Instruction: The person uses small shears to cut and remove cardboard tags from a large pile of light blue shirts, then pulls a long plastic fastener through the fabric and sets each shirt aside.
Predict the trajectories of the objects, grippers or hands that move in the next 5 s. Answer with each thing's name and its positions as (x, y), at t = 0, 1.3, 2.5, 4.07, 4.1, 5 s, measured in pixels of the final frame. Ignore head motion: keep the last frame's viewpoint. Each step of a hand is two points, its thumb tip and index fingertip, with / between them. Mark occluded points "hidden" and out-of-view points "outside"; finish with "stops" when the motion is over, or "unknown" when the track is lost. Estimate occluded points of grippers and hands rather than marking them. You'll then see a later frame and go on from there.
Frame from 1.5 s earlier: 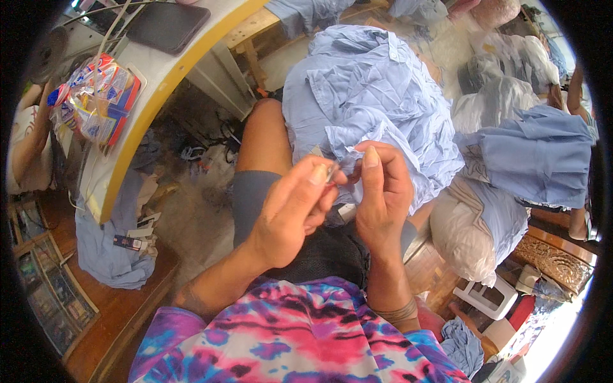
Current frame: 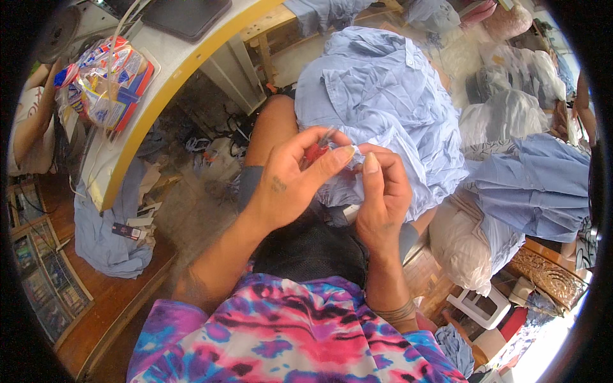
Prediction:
small red-handled thread shears: (318, 147) (375, 181) (373, 212) (329, 205) (328, 206) (330, 178)
light blue shirt with hang tags: (374, 134) (415, 171) (414, 182) (395, 175) (395, 175) (404, 183)
left hand: (344, 150)/(341, 149) (407, 201)/(397, 200) (400, 237)/(395, 230) (356, 207)/(343, 207) (351, 199)/(337, 200) (342, 177)/(337, 184)
right hand: (369, 160)/(361, 156) (417, 217)/(422, 208) (402, 241)/(410, 229) (394, 220)/(393, 221) (403, 218)/(402, 219) (482, 199)/(471, 206)

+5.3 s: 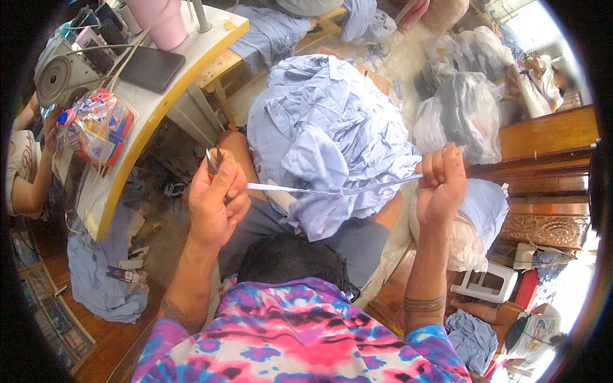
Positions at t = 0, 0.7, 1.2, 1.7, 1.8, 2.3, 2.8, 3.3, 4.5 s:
small red-handled thread shears: (214, 163) (178, 173) (148, 188) (131, 232) (133, 234) (151, 244) (271, 204) (226, 211) hidden
light blue shirt with hang tags: (335, 172) (327, 166) (328, 163) (330, 161) (332, 162) (337, 164) (326, 165) (327, 147) (333, 159)
long thin light blue fabric strip: (335, 191) (326, 197) (316, 178) (315, 192) (313, 192) (305, 192) (223, 219) (276, 221) (187, 236)
left hand: (227, 158)/(229, 168) (181, 168)/(184, 178) (154, 182)/(159, 191) (135, 225)/(139, 228) (136, 227)/(140, 232) (143, 232)/(147, 236) (281, 213)/(271, 203) (245, 212)/(252, 225) (164, 241)/(167, 252)
right hand: (456, 149)/(446, 157) (483, 150)/(477, 165) (494, 131)/(491, 145) (504, 124)/(500, 134) (501, 121)/(497, 131) (482, 120)/(480, 127) (326, 200)/(327, 178) (312, 163)/(315, 186) (484, 71)/(482, 89)

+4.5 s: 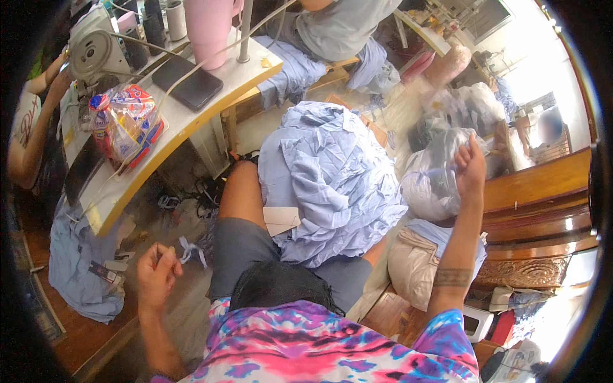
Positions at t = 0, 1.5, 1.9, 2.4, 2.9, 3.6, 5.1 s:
small red-handled thread shears: hidden hidden hidden (304, 138) (319, 197) outside hidden
light blue shirt with hang tags: (335, 201) (488, 192) (491, 192) (381, 204) (346, 198) (437, 186) (292, 51)
left hand: (168, 251)/(169, 263) (464, 43)/(457, 35) unknown
right hand: (472, 135)/(467, 150) (528, 212)/(520, 215) (515, 237)/(539, 196) (436, 174)/(421, 184) (389, 205)/(385, 202) (536, 182)/(523, 178) outside

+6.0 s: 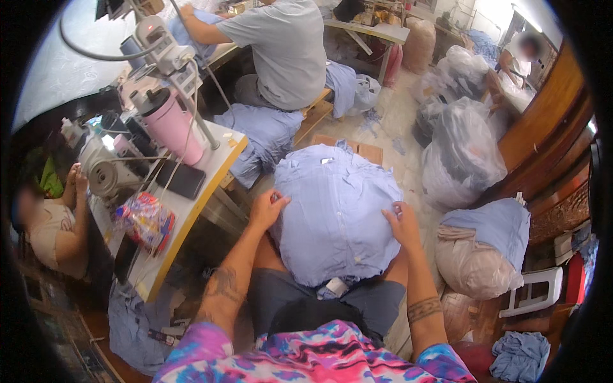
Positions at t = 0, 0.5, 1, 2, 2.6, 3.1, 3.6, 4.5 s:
small red-handled thread shears: (276, 197) hidden hidden (296, 266) (355, 226) (322, 270) (306, 268) (323, 267)
light blue shirt with hang tags: (335, 213) (337, 206) (326, 213) (339, 219) (349, 200) (342, 213) (339, 218) (342, 214)
left hand: (288, 198)/(280, 197) (263, 178)/(256, 186) (308, 261)/(298, 259) (313, 270)/(303, 267) (374, 234)/(373, 222) (338, 264)/(341, 252) (329, 265)/(330, 257) (335, 260)/(336, 250)
right hand: (388, 213)/(396, 207) (407, 153)/(409, 151) (374, 207)/(379, 209) (385, 199)/(389, 207) (385, 222)/(388, 211) (354, 259)/(361, 248) (351, 265)/(357, 259) (350, 261)/(355, 254)

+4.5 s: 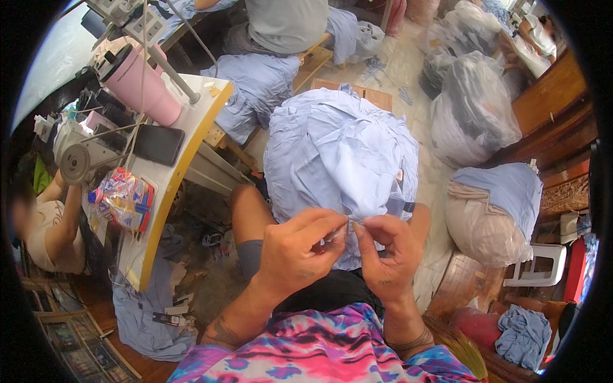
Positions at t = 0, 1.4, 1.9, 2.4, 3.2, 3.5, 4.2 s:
small red-handled thread shears: (326, 240) (210, 261) hidden hidden hidden hidden (216, 255)
light blue shirt with hang tags: (345, 168) (335, 180) (350, 172) (351, 184) (332, 200) (324, 199) (322, 194)
left hand: (340, 230)/(342, 218) (230, 256)/(224, 252) (218, 282)/(211, 273) (313, 160)/(303, 158) (240, 203)/(238, 193) (231, 238)/(230, 239) (228, 250)/(223, 246)
right hand: (360, 231)/(366, 222) (352, 209)/(365, 203) (366, 222)/(374, 215) (390, 242)/(390, 235) (386, 192)/(390, 182) (373, 211)/(375, 204) (378, 211)/(380, 206)

